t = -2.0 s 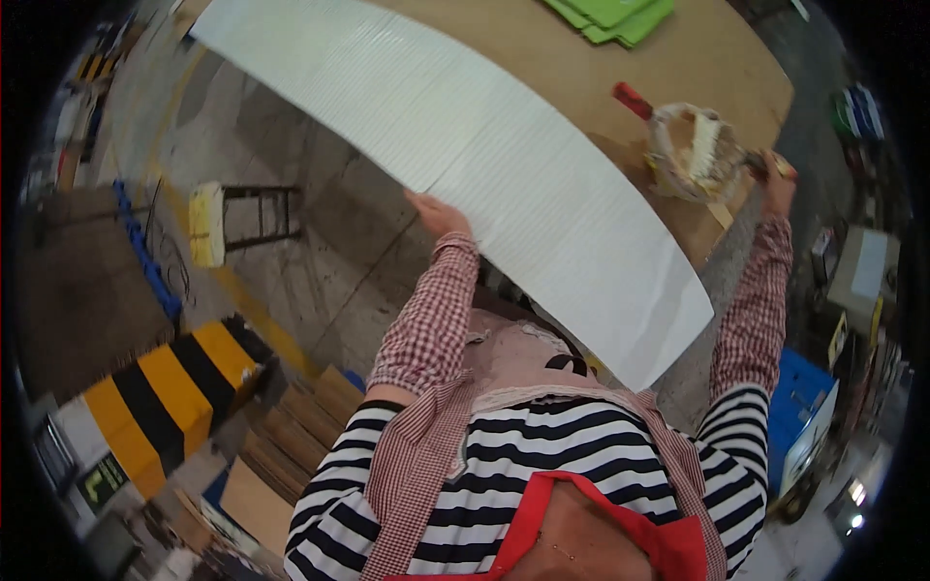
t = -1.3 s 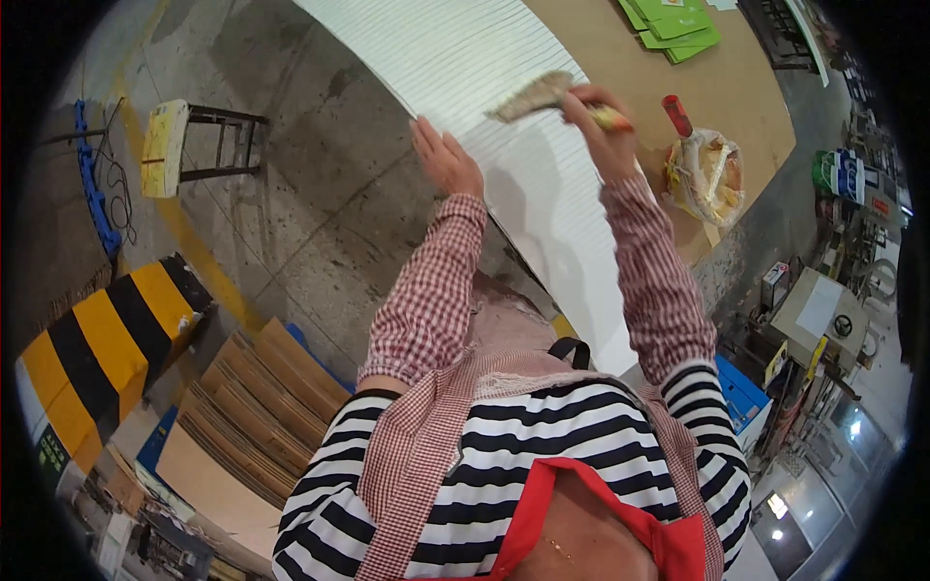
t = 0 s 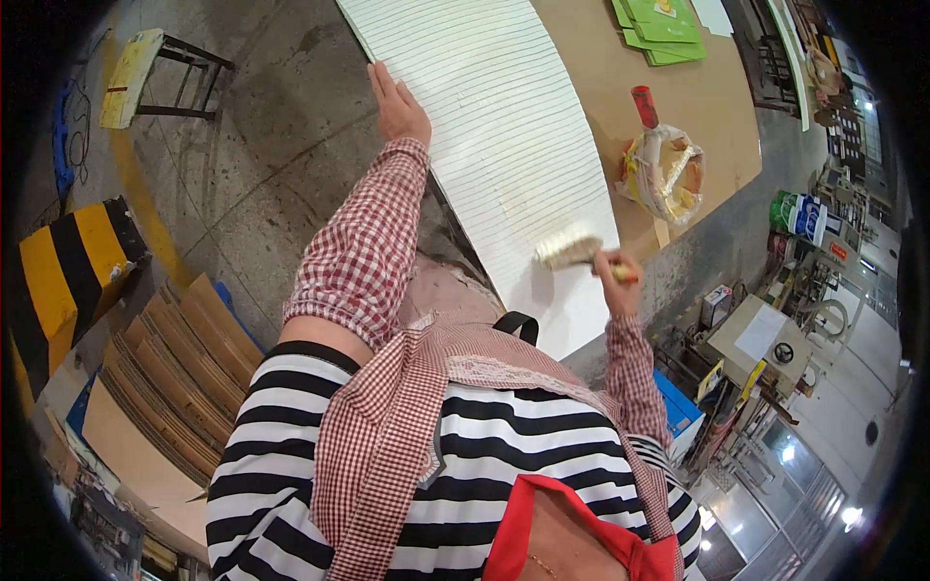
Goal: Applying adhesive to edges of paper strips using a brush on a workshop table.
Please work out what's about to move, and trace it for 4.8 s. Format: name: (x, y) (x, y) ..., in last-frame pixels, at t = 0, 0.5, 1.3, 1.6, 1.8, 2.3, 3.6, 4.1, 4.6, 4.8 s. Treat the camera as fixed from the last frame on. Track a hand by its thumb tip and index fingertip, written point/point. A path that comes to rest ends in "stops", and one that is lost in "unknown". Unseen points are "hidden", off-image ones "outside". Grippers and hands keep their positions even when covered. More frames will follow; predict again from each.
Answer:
wide glue brush with wooden red-tipped handle: (589, 257) (496, 13) (519, 13) (572, 160) (600, 262) (587, 23) (565, 81) (577, 150) (587, 169) (591, 150)
left hand: (399, 80)/(376, 60) (406, 83)/(385, 64) (409, 84)/(390, 64) (404, 82)/(383, 64) (401, 80)/(381, 62) (375, 53)/(355, 46) stops
right hand: (597, 256)/(601, 265) (507, 5)/(513, 12) (532, 11)/(535, 20) (585, 158)/(588, 167) (614, 250)/(616, 258) (621, 26)/(608, 18) (581, 70)/(578, 76) (595, 140)/(591, 146) (602, 162)/(599, 170) (607, 128)/(604, 137)

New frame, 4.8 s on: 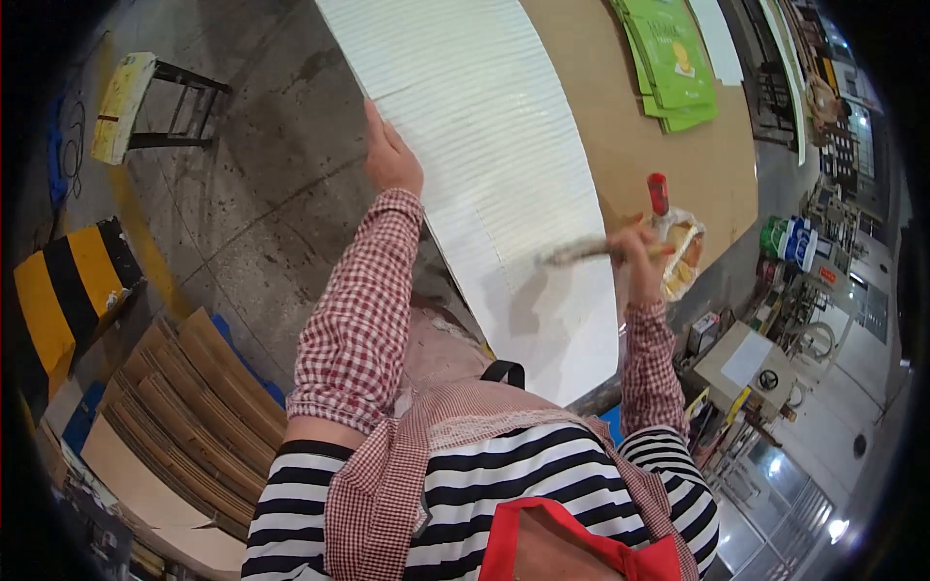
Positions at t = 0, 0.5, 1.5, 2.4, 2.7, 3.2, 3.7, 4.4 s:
wide glue brush with wooden red-tipped handle: (604, 250) (547, 74) (527, 142) (509, 170) (529, 170) (549, 251) (543, 281) (558, 301)
left hand: (388, 122)/(368, 103) (395, 124)/(376, 100) (403, 121)/(381, 98) (406, 120)/(384, 97) (406, 117)/(382, 94) (408, 158)/(374, 138) (454, 231)/(430, 204) (450, 228)/(423, 201)
right hand: (622, 229)/(618, 237) (563, 66)/(563, 75) (532, 131)/(542, 140) (515, 175)/(520, 175) (533, 174)/(538, 173) (560, 252)/(564, 252) (549, 282)/(550, 282) (557, 305)/(562, 304)

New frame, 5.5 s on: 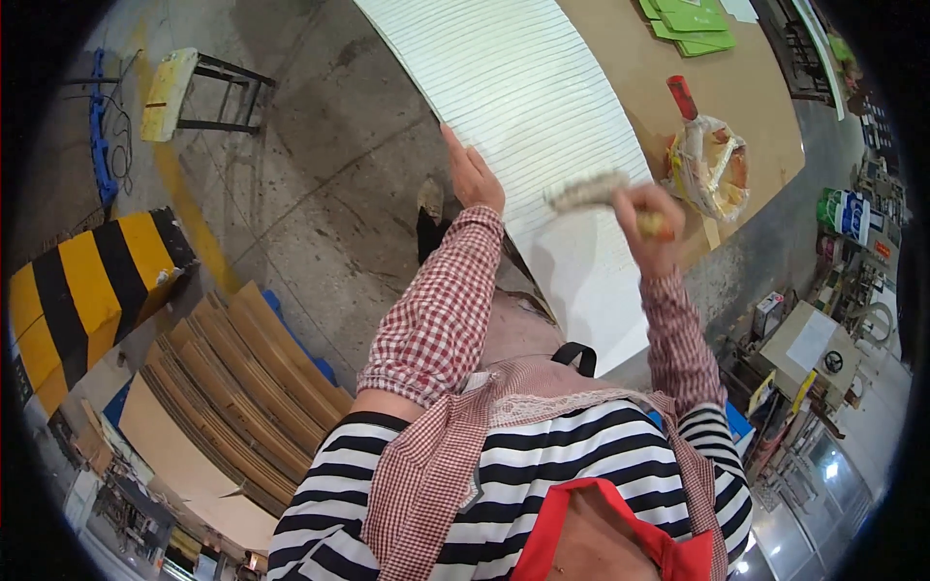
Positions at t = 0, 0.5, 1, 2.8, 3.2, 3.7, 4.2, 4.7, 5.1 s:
wide glue brush with wooden red-tipped handle: (610, 202) (601, 215) (611, 215) (644, 218) (643, 206) (648, 215) (601, 120) (650, 239) (647, 282)
left hand: (472, 147)/(445, 127) (473, 148)/(448, 128) (472, 147)/(444, 129) (463, 145)/(436, 127) (465, 143)/(436, 123) (464, 144)/(438, 127) (465, 141)/(438, 121) (462, 146)/(436, 130) (452, 143)/(425, 125)
right hand: (618, 198)/(623, 200) (604, 192)/(618, 198) (617, 221)/(623, 223) (655, 213)/(655, 220) (655, 208)/(655, 215) (657, 222)/(657, 229) (595, 129)/(609, 132) (651, 238)/(659, 244) (655, 277)/(656, 283)

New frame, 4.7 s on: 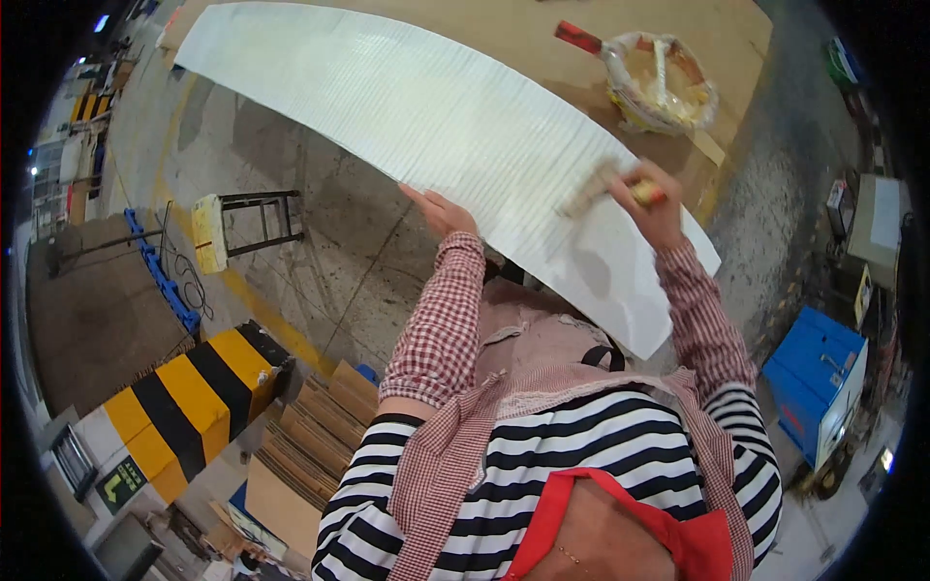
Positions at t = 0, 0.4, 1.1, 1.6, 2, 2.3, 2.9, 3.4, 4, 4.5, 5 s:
wide glue brush with wooden red-tipped handle: (613, 187) (642, 230) (654, 214) (632, 173) (636, 214) (600, 158) (710, 152) (683, 65) (696, 64) (689, 64) (656, 102)
left hand: (430, 194)/(408, 191) (419, 197)/(395, 192) (413, 194)/(389, 195) (483, 236)/(458, 230) (482, 237)/(455, 232) (484, 237)/(458, 231) (488, 237)/(464, 232) (486, 239)/(461, 232) (489, 240)/(463, 234) (488, 229)/(460, 223) (505, 256)/(474, 257)
right hand: (612, 186)/(625, 187) (647, 221)/(653, 225) (681, 202)/(672, 202) (652, 160)/(640, 158) (636, 202)/(641, 207) (609, 160)/(615, 162) (743, 142)/(735, 144) (686, 47)/(691, 51) (710, 39)/(709, 43) (710, 48)/(706, 49) (693, 100)/(689, 99)

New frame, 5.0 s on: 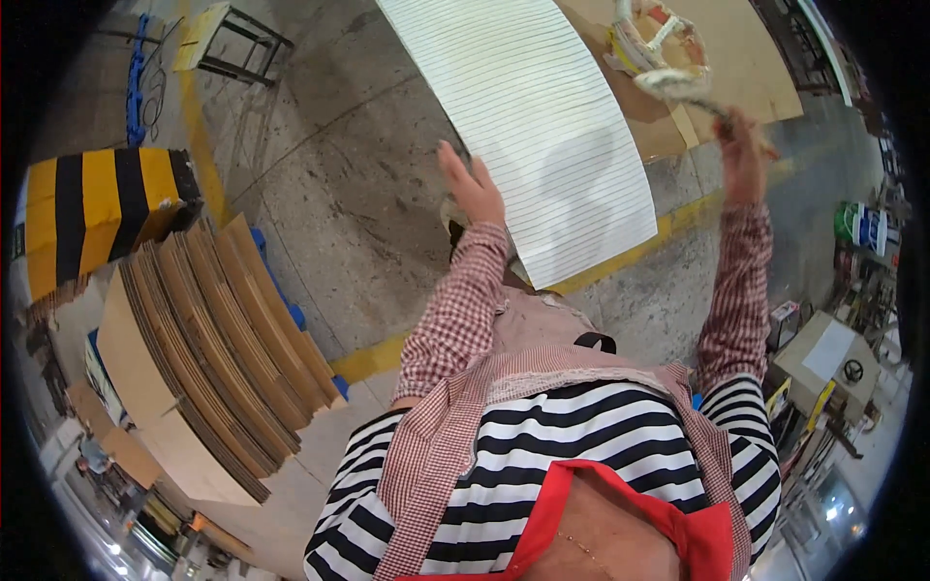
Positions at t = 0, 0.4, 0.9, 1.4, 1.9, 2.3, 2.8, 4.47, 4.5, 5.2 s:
wide glue brush with wooden red-tipped handle: (703, 102) (577, 119) (602, 187) (604, 247) (620, 208) (529, 62) (558, 130) (580, 195) (577, 176) (509, 45)
left hand: (468, 155)/(435, 143) (493, 175)/(468, 154) (487, 178)/(463, 157) (484, 182)/(458, 161) (486, 180)/(463, 160) (493, 178)/(468, 155) (495, 182)/(467, 159) (492, 181)/(467, 159) (493, 180)/(469, 158) (501, 185)/(476, 162)
right hand: (739, 122)/(735, 120) (586, 124)/(592, 127) (603, 175)/(615, 185) (604, 227)/(619, 235) (632, 204)/(639, 215) (534, 60)/(551, 64) (552, 118)/(573, 123) (577, 198)/(588, 197) (574, 180)/(585, 180) (503, 43)/(524, 46)

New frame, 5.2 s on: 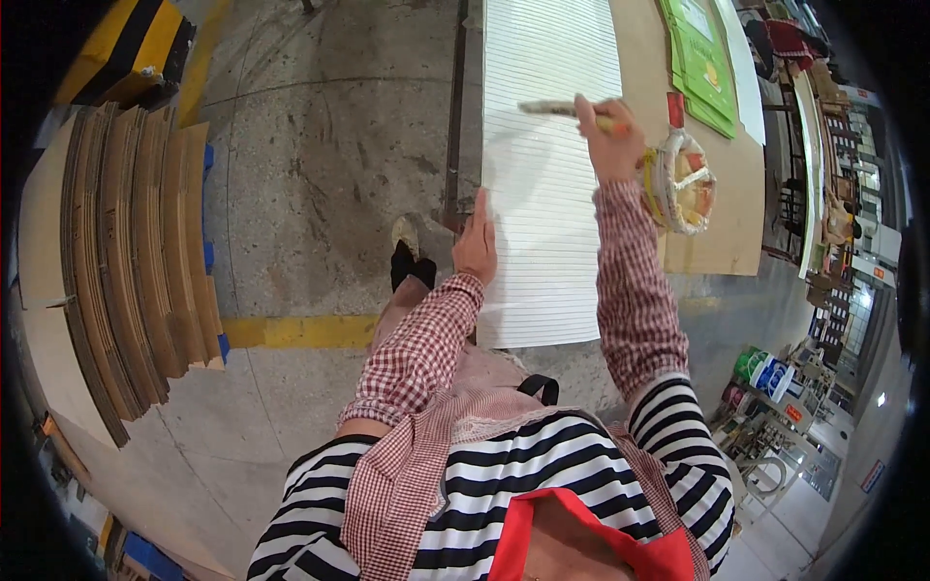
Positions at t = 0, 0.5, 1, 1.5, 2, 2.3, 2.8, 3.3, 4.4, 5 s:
wide glue brush with wooden red-tipped handle: (575, 113) (563, 266) (633, 247) (562, 243) (577, 248) (557, 320) (563, 335) (575, 294) (610, 226) (645, 272)
left hand: (487, 222)/(475, 191) (490, 217)/(478, 186) (480, 278)/(466, 275) (477, 285)/(485, 304) (474, 282)/(484, 290) (471, 279)/(476, 297) (465, 281)/(464, 282) (466, 277)/(473, 279) (463, 279)/(471, 286) (459, 280)/(468, 293)
right hand: (574, 109)/(586, 120) (566, 266)/(575, 271) (659, 264)/(650, 249) (564, 245)/(570, 244) (576, 254)/(581, 253) (557, 318)/(560, 317) (569, 331)/(573, 331) (580, 293)/(586, 293) (619, 233)/(617, 237) (668, 280)/(663, 270)

